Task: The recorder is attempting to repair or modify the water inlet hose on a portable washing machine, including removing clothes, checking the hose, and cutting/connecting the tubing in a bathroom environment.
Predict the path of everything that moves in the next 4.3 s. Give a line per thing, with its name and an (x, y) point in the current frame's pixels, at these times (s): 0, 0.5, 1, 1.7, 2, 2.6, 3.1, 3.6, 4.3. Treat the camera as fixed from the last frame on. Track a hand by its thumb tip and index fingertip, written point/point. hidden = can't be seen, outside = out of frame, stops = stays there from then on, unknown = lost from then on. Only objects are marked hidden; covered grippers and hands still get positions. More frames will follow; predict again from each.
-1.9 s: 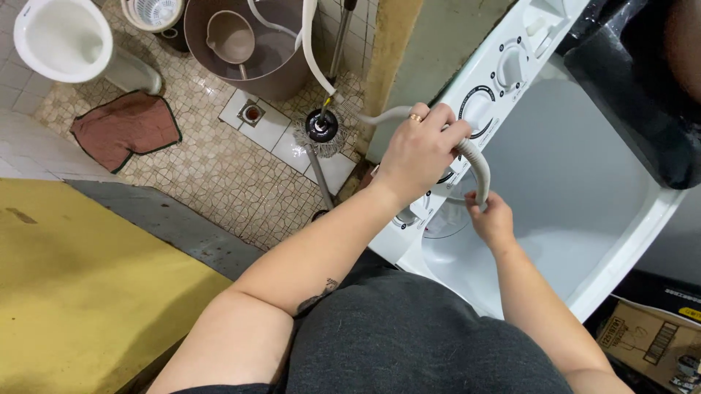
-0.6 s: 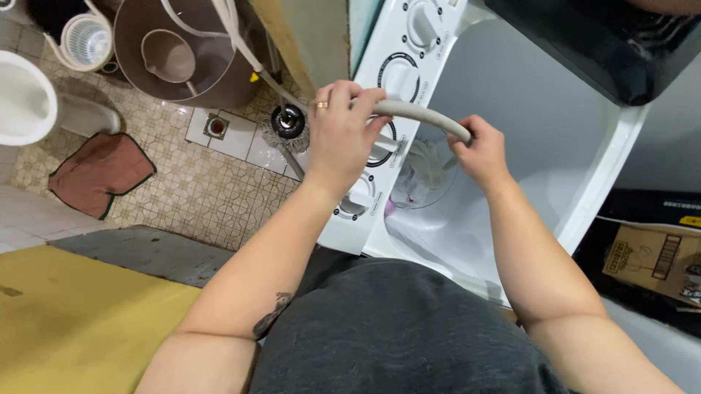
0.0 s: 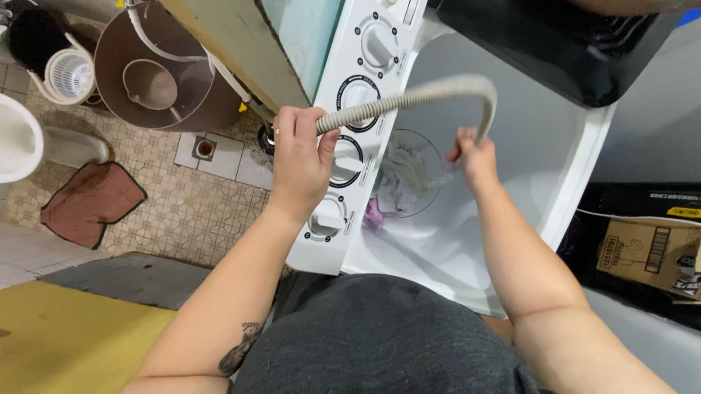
grey ribbed hose with yellow clamp: (356, 113) (342, 93) (356, 92) (336, 94) (350, 90) (371, 64) (365, 141) (365, 141) (329, 177)
long white hose: (222, 69) (222, 69) (222, 69) (222, 69) (222, 69) (222, 69) (222, 69) (229, 37) (178, 38)
left hand: (335, 130)/(323, 116) (332, 115)/(319, 100) (340, 108)/(325, 91) (330, 106)/(307, 85) (334, 104)/(312, 92) (354, 92)/(319, 79) (256, 227)/(254, 228) (229, 236)/(231, 238) (150, 183)/(138, 171)

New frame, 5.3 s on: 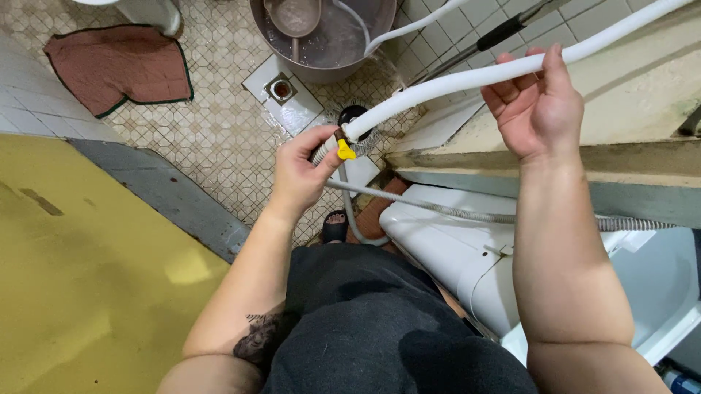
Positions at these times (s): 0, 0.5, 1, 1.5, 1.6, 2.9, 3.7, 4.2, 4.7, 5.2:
grey ribbed hose with yellow clamp: (449, 210) (443, 191) (414, 180) (425, 190) (425, 188) (422, 184) (427, 181) (396, 193) (419, 201) (430, 204)
long white hose: (515, 69) (503, 60) (448, 60) (469, 58) (469, 59) (462, 62) (462, 56) (462, 49) (495, 59) (587, 75)
left hand: (345, 151)/(340, 132) (350, 156)/(348, 138) (354, 156)/(346, 134) (343, 151)/(337, 131) (344, 151)/(337, 132) (363, 156)/(352, 140) (361, 156)/(351, 138) (361, 153)/(353, 144) (331, 139)/(348, 143) (315, 137)/(328, 138)
right hand: (562, 49)/(534, 57) (493, 62)/(456, 63) (434, 68)/(404, 67) (438, 73)/(415, 69) (436, 75)/(416, 68) (415, 86)/(413, 76) (401, 119)/(404, 94) (403, 79)/(397, 73) (489, 68)/(457, 62) (568, 76)/(563, 68)

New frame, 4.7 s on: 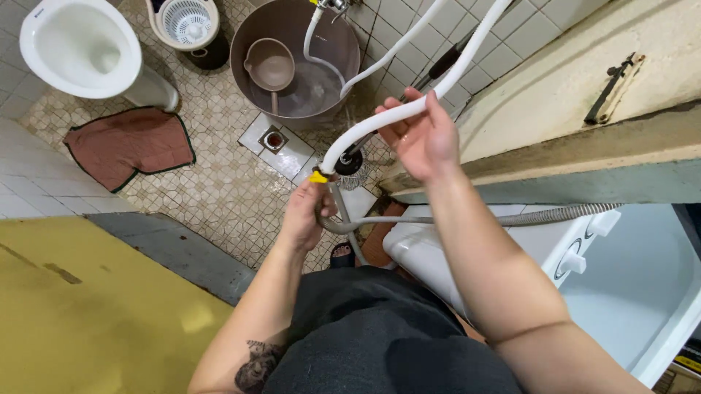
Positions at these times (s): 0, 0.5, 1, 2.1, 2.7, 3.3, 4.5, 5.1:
grey ribbed hose with yellow clamp: (416, 220) (434, 224) (419, 217) (446, 242) (443, 212) (443, 204) (447, 208) (438, 198)
long white hose: (444, 85) (525, 84) (511, 19) (492, 88) (441, 80) (444, 84) (446, 86) (420, 70)
left hand: (314, 180)/(332, 180) (303, 180)/(316, 178) (260, 199)/(270, 196) (303, 199)/(315, 197) (364, 184)/(365, 181) (377, 171)/(373, 163) (376, 164)/(374, 155) (361, 159)/(358, 156)
right hand: (441, 93)/(412, 93) (510, 88)/(503, 82) (478, 61)/(476, 50) (493, 80)/(492, 76) (430, 95)/(405, 99) (412, 111)/(405, 106) (411, 112)/(400, 113) (382, 147)/(384, 155)

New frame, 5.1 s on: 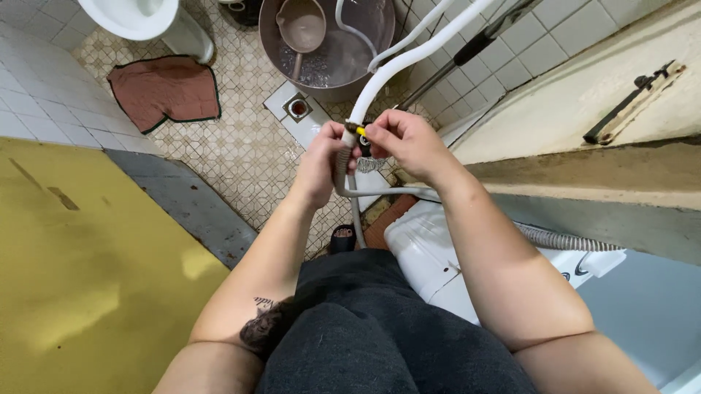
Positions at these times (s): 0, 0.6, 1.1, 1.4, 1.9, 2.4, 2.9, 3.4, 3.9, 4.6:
grey ribbed hose with yellow clamp: (422, 192) (411, 195) (410, 179) (409, 192) (393, 137) (394, 135) (399, 140) (416, 207) (415, 213) (423, 232)
long white hose: (422, 53) (426, 53) (470, 34) (455, 21) (474, 19) (493, 14) outside (453, 55) (447, 69) (451, 93)
left hand: (349, 138)/(348, 135) (346, 121)/(360, 124) (373, 89)/(381, 95) (391, 50)/(399, 59) (363, 8)/outside (337, 22)/outside (391, 120)/(391, 82) (354, 141)/(363, 141) (328, 168)/(334, 173) (333, 184)/(352, 184)
right hand: (370, 129)/(373, 138) (382, 108)/(375, 122) (401, 93)/(392, 96) (410, 115)/(407, 120) (446, 104)/(434, 107) (459, 111)/(446, 111) (410, 86)/(398, 77) (374, 131)/(361, 111) (420, 88)/(388, 96) (436, 100)/(407, 109)

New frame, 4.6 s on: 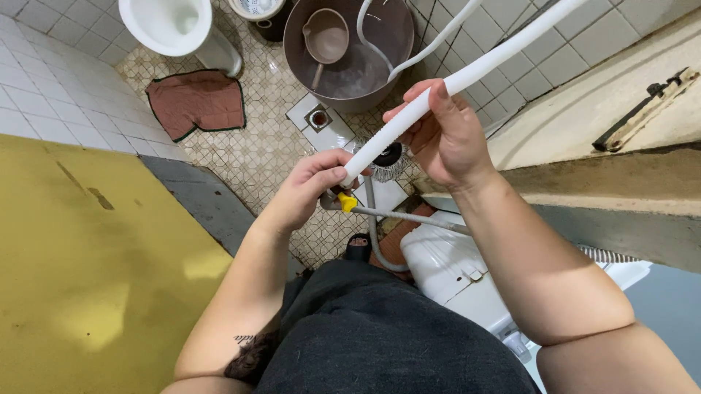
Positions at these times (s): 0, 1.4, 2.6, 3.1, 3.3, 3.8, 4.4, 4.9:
grey ribbed hose with yellow clamp: (433, 221) (432, 225) (420, 213) (423, 170) (418, 189) (402, 190) (384, 219) (359, 202)
long white hose: (460, 80) (475, 45) (520, 31) outside (489, 16) (408, 20) (406, 84) (391, 89)
scissors: hidden hidden hidden hidden hidden outside (438, 167) (398, 190)
left hand: (343, 172)/(361, 173) (325, 154)/(341, 160) (342, 137)/(350, 142) (312, 137)/(321, 133) (311, 141)/(318, 135) (314, 147)/(322, 138) (325, 162)/(332, 136) (326, 162)/(330, 132)
right hand: (444, 87)/(416, 96) (465, 59)/(428, 71) (403, 124)/(392, 110) outside outside outside (436, 196)/(454, 186) (394, 223)/(399, 195)

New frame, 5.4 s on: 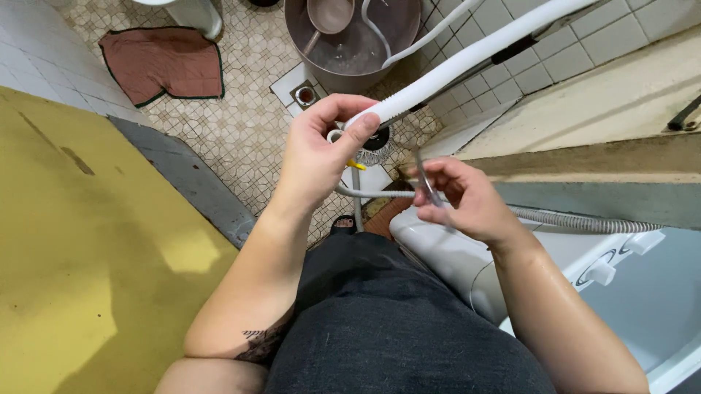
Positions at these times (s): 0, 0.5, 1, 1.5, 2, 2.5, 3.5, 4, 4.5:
grey ribbed hose with yellow clamp: (403, 194) (505, 203) (524, 213) (526, 218) (523, 215) (520, 202) (466, 171) (465, 177) (484, 177)
long white hose: (471, 57) (476, 61) (462, 58) (447, 57) outside stops
scissors: (425, 181) (413, 163) (406, 164) (396, 169) (409, 162) (442, 152) (487, 162) (492, 183) (584, 77)
short white hose piece: hidden hidden hidden hidden (364, 153) (387, 135) (408, 105) (409, 105) (407, 91)
left hand: (376, 119)/(378, 107) (385, 125)/(382, 119) (370, 126)/(366, 125) (364, 139)/(382, 117) (361, 132)/(373, 125) (359, 104)/(380, 111) (360, 63)/(391, 75) (359, 63)/(385, 82) (347, 68)/(374, 71)
right hand: (419, 210)/(413, 170) (406, 196)/(418, 145) (397, 194)/(423, 150) (391, 197)/(400, 143) (398, 192)/(410, 157) (423, 169)/(439, 132) (474, 183)/(489, 170) (480, 183)/(497, 165) (545, 79)/(595, 58)

